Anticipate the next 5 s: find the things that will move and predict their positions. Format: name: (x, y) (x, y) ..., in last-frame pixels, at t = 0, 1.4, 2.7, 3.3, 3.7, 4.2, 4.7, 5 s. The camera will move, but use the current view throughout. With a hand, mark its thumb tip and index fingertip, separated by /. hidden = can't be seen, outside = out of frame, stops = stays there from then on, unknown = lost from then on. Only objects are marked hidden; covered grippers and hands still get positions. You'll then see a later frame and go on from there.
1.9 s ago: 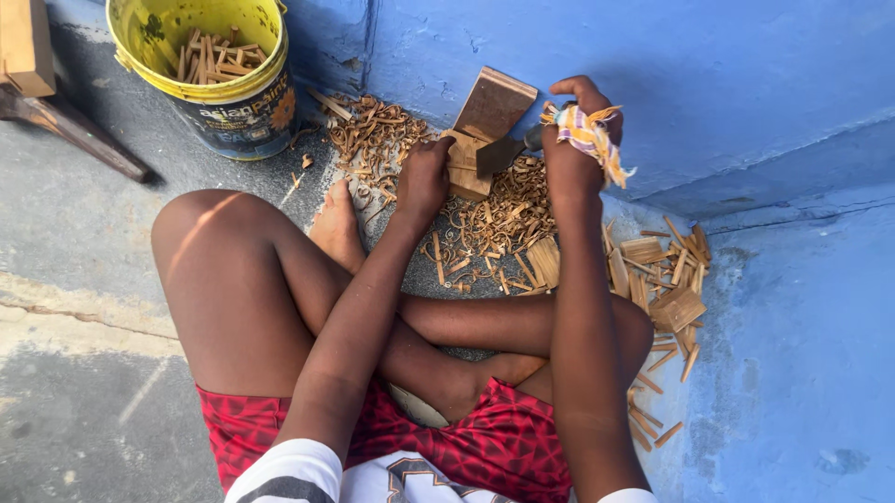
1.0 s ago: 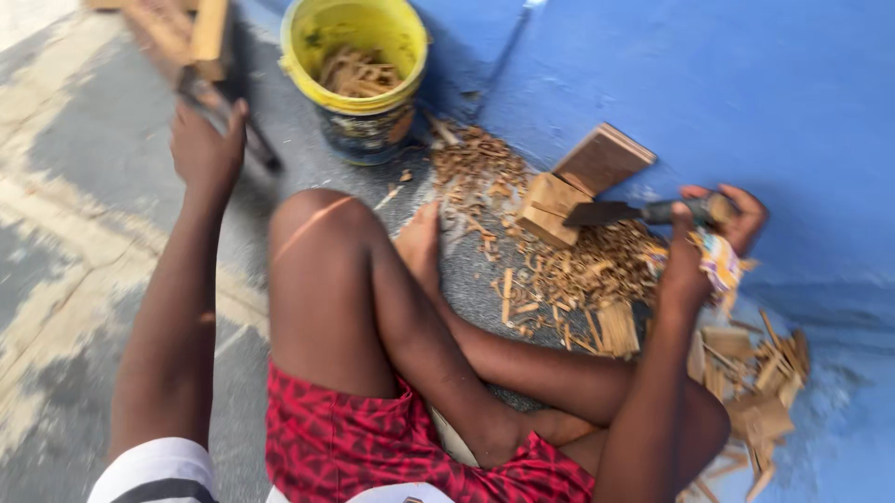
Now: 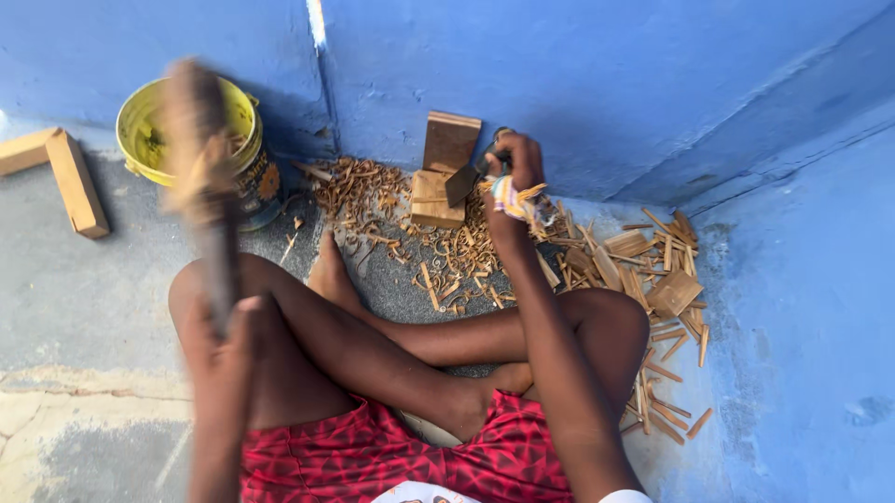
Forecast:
flat chisel with dark handle: (475, 168) (470, 160) (456, 146) (473, 143) (485, 149) (468, 143) (480, 145) (487, 138)
wooden mallet: (204, 182) (522, 138) (502, 273) (503, 276) (641, 171) (599, 193) (533, 182) (568, 182)
left hand: (251, 297)/(240, 299) (478, 173)/(476, 133) (484, 149)/(455, 131) (493, 156)/(493, 136) (503, 158)/(507, 149) (492, 153)/(494, 140) (504, 155)/(501, 125) (504, 149)/(508, 137)
right hand: (492, 154)/(497, 146) (487, 203)/(477, 190) (520, 304)/(486, 290) (489, 326)/(502, 302) (562, 285)/(585, 228) (565, 291)/(572, 257) (525, 260)/(529, 248) (543, 294)/(558, 258)

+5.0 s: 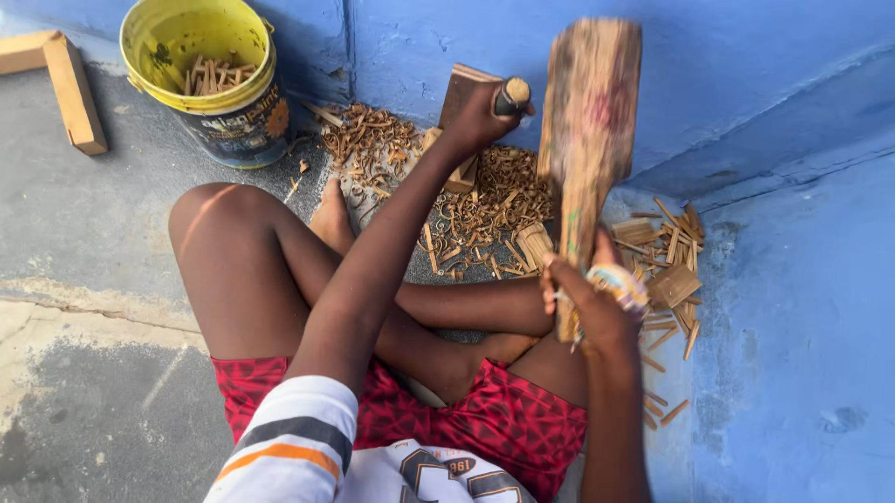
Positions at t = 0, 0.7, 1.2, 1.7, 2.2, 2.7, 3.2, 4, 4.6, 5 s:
flat chisel with dark handle: (506, 102) (412, 146) (445, 141) (467, 169) (512, 244) (544, 272) (543, 275) (554, 275) (395, 212) (366, 190)
wooden mallet: (587, 154) (511, 227) (508, 223) (505, 226) (501, 208) (498, 232) (504, 228) (523, 232) (511, 231) (525, 223)
small flat wooden stick: hidden hidden hidden outside outside outside outside (217, 212) stops
left hand: (522, 116)/(528, 103) (446, 137)/(445, 127) (434, 115)/(442, 107) (507, 170)/(508, 154) (507, 315)/(561, 306) outside outside (491, 296)/(488, 258) (419, 263)/(418, 260) (394, 247)/(394, 242)
right hand: (550, 262)/(568, 229) (494, 272)/(502, 259) (501, 270)/(500, 259) (484, 271)/(503, 242) (541, 267)/(518, 256) (536, 281)/(524, 262) (529, 286)/(524, 271) (520, 312)/(547, 263) (470, 271)/(522, 238) (510, 255)/(549, 214)

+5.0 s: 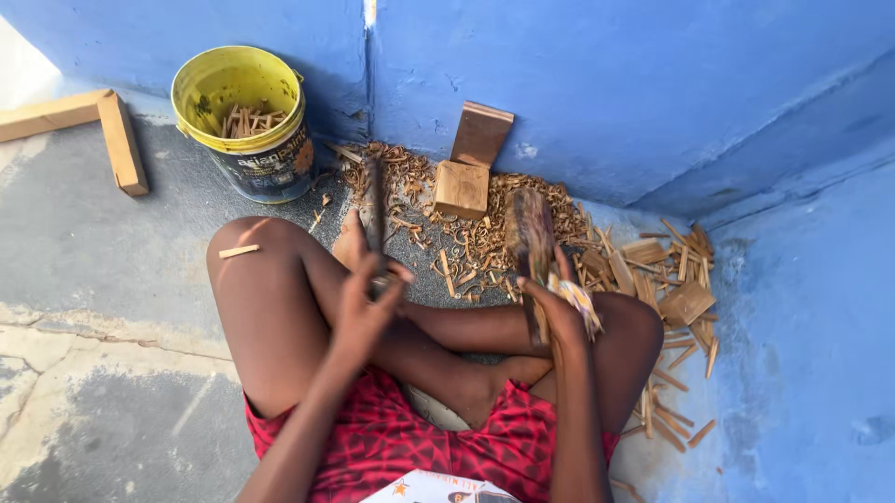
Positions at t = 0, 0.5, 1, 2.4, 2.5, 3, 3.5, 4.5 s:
flat chisel with dark handle: (376, 231) (114, 240) (45, 311) (570, 246) (602, 257) (691, 299) (650, 277) (611, 285)
wooden mallet: (531, 254) (428, 258) (281, 171) (276, 217) stops
left hand: (404, 283)/(404, 278) (188, 235)/(183, 234) (146, 300)/(143, 298) (577, 263)/(569, 280) (604, 277)/(603, 272) (581, 242)/(591, 236) (577, 243)/(584, 244) (524, 221)/(532, 205)
right hand: (519, 286)/(555, 244) (426, 282)/(439, 233) (271, 167)/(266, 158) (552, 302)/(591, 274) (569, 302)/(596, 274) (666, 326)/(675, 309) (634, 308)/(641, 283) (601, 287)/(622, 274)

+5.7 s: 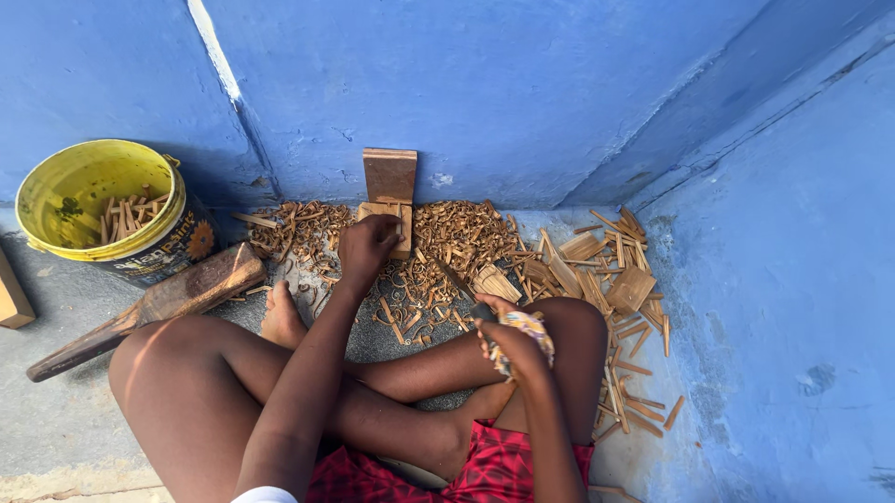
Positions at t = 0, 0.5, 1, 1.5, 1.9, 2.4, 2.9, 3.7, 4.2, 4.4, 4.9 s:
flat chisel with dark handle: (467, 291) (429, 278) (405, 255) (409, 239) (426, 251) (441, 260) (444, 243) (418, 280) (423, 278) (422, 280) (415, 266)
left hand: (403, 238)/(397, 221) (375, 238)/(362, 212) (397, 272)/(403, 239) (400, 256)/(405, 218) (400, 247)/(399, 215) (392, 242)/(374, 218) (394, 240)/(374, 216) (398, 243)/(370, 212) (396, 252)/(367, 208) (397, 258)/(366, 209) (409, 298)/(413, 249)
right hand: (477, 325)/(476, 294) (436, 330)/(439, 282) (407, 303)/(412, 277) (405, 284)/(412, 251) (427, 304)/(432, 259) (442, 312)/(445, 266) (436, 290)/(454, 255) (424, 305)/(422, 277) (419, 319)/(429, 283) (424, 315)/(432, 284) (417, 318)/(421, 291)

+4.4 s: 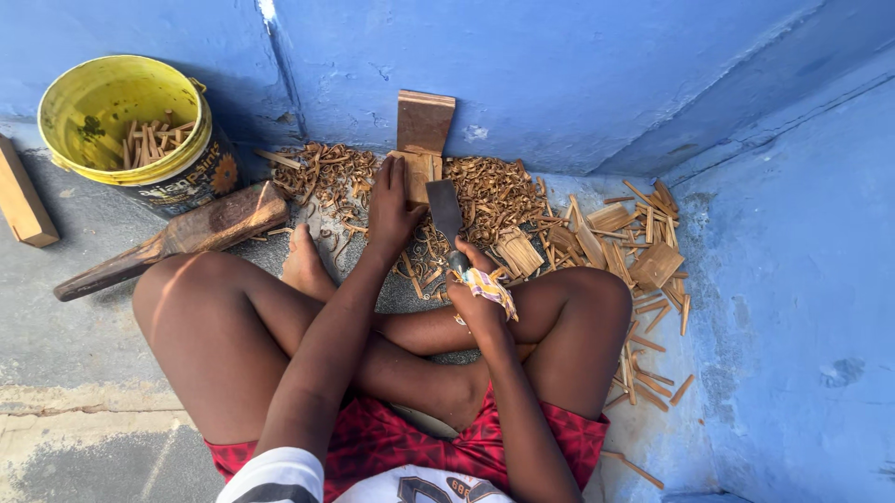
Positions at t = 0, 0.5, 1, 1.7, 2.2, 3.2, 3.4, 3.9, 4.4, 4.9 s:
flat chisel with dark handle: (450, 235) (444, 221) (441, 203) (441, 215) (435, 214) (480, 233) (475, 229) (457, 239) stops
left hand: (426, 211)/(399, 157) (435, 252)/(444, 203) (426, 234)/(442, 185) (432, 243)/(442, 197) (429, 244)/(436, 196) (432, 205)/(430, 172) (430, 202)/(426, 181) (432, 195)/(426, 178) (427, 192)/(425, 183) (426, 196)/(414, 175)
right hand: (450, 270)/(460, 240) (442, 273)/(447, 247) (437, 258)/(444, 228) (443, 267)/(447, 245) (438, 267)/(440, 242) (478, 248)/(480, 231) (474, 250)/(475, 233) (457, 258)/(459, 239) (455, 259)/(457, 242) (458, 265)/(459, 247)

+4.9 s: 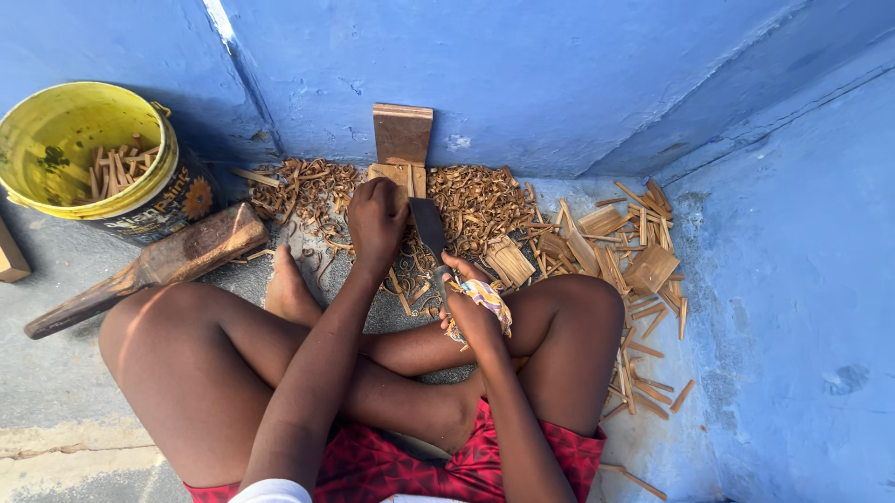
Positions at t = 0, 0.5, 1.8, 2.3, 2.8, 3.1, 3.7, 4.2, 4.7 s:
flat chisel with dark handle: (438, 251) (426, 237) (445, 226) (456, 248) (449, 249) (448, 249) (436, 252) (426, 252) (419, 226)
left hand: (406, 206)/(392, 185) (418, 259)/(427, 217) (433, 249)/(445, 214) (414, 215)/(408, 200) (418, 210)/(405, 189) (414, 203)/(404, 190) (406, 208)/(394, 188) (397, 224)/(400, 192) (415, 243)/(424, 205)
right hand: (441, 276)/(442, 256) (434, 286)/(435, 260) (447, 266)/(448, 247) (458, 267)/(459, 249) (451, 270)/(453, 251) (451, 273)/(452, 253) (442, 272)/(441, 253) (437, 293)/(433, 255) (426, 285)/(427, 255)

